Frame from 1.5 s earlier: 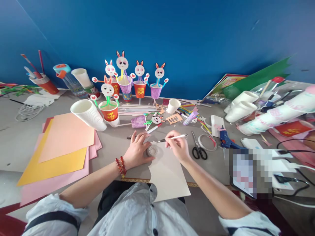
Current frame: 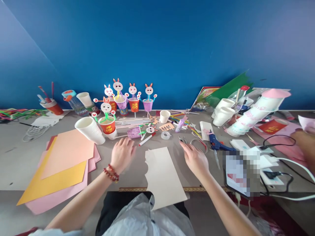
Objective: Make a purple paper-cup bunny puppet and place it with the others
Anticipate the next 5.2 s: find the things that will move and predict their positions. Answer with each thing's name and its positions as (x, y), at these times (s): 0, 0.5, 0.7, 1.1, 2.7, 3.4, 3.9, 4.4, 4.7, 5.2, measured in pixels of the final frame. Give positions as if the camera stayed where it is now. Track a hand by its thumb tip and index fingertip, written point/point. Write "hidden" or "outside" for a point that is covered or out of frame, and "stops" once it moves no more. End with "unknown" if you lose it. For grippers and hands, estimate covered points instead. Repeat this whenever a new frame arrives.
white paper sheet with scalloped edge: (164, 177) (164, 177) (164, 177) (164, 177) (158, 158) (152, 176) (125, 149) (125, 148) (126, 146) (119, 147)
black-handled scissors: (191, 152) (191, 152) (191, 152) (191, 152) (191, 152) (191, 152) (192, 153) (182, 157) (174, 161) (159, 174)
white pen with black grip: (186, 146) (155, 157) (157, 158) (153, 172) (179, 139) stops
small dark pen cap: (136, 150) (142, 153) (147, 155) (148, 173) hidden hidden hidden hidden hidden hidden
left hand: (137, 146)/(136, 145) (142, 153)/(142, 153) (145, 155)/(145, 155) (147, 169)/(146, 172) (131, 181)/(140, 155) (140, 167)/(142, 156) (130, 160)/(132, 156) (131, 159)/(132, 156) (132, 157)/(132, 155) (130, 159)/(132, 158)
right hand: (186, 150)/(179, 142) (162, 161)/(153, 157) (162, 163)/(154, 157) (161, 174)/(151, 171) unknown

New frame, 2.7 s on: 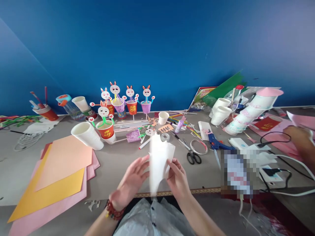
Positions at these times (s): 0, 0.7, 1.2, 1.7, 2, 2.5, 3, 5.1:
white paper sheet with scalloped edge: (159, 163) (153, 181) (123, 155) (123, 153) (124, 151) (117, 152) (116, 155) (117, 151)
black-handled scissors: (192, 153) (192, 153) (192, 153) (182, 159) (174, 164) (159, 178) (159, 177) (163, 176)
left hand: (132, 189)/(140, 160) (140, 173)/(142, 161) (130, 166)/(131, 161) (131, 165)/(131, 162) (131, 163)/(132, 160) (129, 165)/(131, 164) (131, 168)/(132, 166) (129, 165)/(129, 163)

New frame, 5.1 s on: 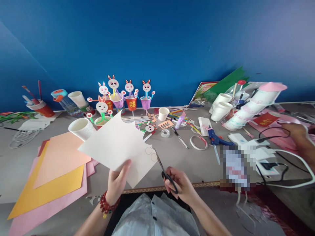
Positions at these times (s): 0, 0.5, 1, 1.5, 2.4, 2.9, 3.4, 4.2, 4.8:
white paper sheet with scalloped edge: (118, 147) (120, 143) (118, 142) (117, 143) (114, 146) (120, 145) (122, 143) (126, 142) (129, 141)
left hand: (130, 162)/(130, 159) (130, 158)/(129, 156) (129, 157)/(129, 155) (128, 158)/(128, 160) (128, 160)/(129, 158) (129, 158)/(130, 158) (128, 157)/(128, 157) (128, 154)/(130, 151) (128, 153)/(130, 148)
right hand: (164, 179)/(168, 182) (164, 178)/(171, 180) (165, 178)/(172, 180) (166, 179)/(170, 180) (168, 179)/(167, 182) (168, 180)/(170, 181) (170, 179)/(170, 182) (170, 179)/(176, 181) (170, 182)/(176, 182)

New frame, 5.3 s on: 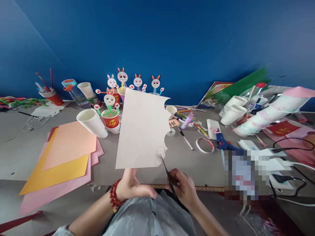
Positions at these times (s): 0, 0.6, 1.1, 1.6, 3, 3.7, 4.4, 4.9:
white paper sheet with scalloped edge: (144, 128) (149, 132) (151, 131) (155, 129) (166, 132) (168, 132) (174, 137) (176, 141)
black-handled scissors: (169, 176) (166, 178) (166, 176) (165, 169) (167, 168) (167, 166) (164, 169) (165, 169)
left hand: (150, 179)/(148, 155) (152, 161)/(155, 165) (151, 160)/(154, 162) (151, 152)/(154, 154) (152, 152)/(157, 155) (153, 150)/(154, 150) (153, 150)/(150, 157) (153, 150)/(149, 158)
right hand: (165, 182)/(171, 183) (170, 191)/(166, 188) (169, 187)/(168, 186) (165, 175)/(167, 177) (166, 175)/(171, 176) (164, 173)/(171, 174) (165, 176)/(167, 177) (166, 176)/(169, 177)

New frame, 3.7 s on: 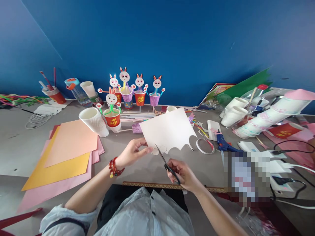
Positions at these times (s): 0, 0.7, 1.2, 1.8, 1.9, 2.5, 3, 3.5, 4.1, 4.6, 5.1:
white paper sheet with scalloped edge: (168, 132) (174, 137) (177, 140) (183, 140) (183, 139) (182, 145) (185, 145) (186, 147) (188, 148) (183, 145) (183, 146)
left hand: (154, 149)/(155, 149) (153, 149)/(151, 156) (153, 149)/(150, 156) (156, 148)/(153, 152) (156, 148)/(154, 151) (157, 149)/(156, 155) (157, 151)/(156, 157) (157, 151)/(156, 159) (160, 150)/(159, 158) (161, 151)/(157, 158) (160, 151)/(156, 159)
right hand: (164, 172)/(171, 173) (165, 175)/(167, 176) (167, 175)/(169, 176) (165, 173)/(169, 175) (164, 172)/(167, 174) (168, 172)/(166, 176) (166, 174)/(165, 175) (167, 175)/(167, 176) (174, 170)/(169, 182) (173, 173)/(171, 177) (170, 174)/(169, 173)

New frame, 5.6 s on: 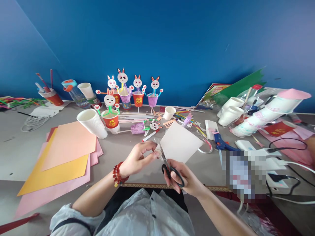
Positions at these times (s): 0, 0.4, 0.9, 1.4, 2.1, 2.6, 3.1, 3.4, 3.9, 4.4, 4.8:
white paper sheet with scalloped edge: (180, 145) (184, 147) (183, 147) (184, 150) (180, 148) (182, 154) (183, 154) (182, 156) (180, 159) (177, 158) (177, 156)
left hand: (160, 152)/(157, 159) (160, 152)/(157, 160) (161, 153)/(157, 160) (160, 150)/(156, 156) (159, 148)/(160, 152) (161, 147)/(159, 154) (161, 148)/(159, 155) (161, 148)/(158, 156) (160, 146)/(158, 152) (162, 148)/(159, 155) (163, 147)/(158, 154)

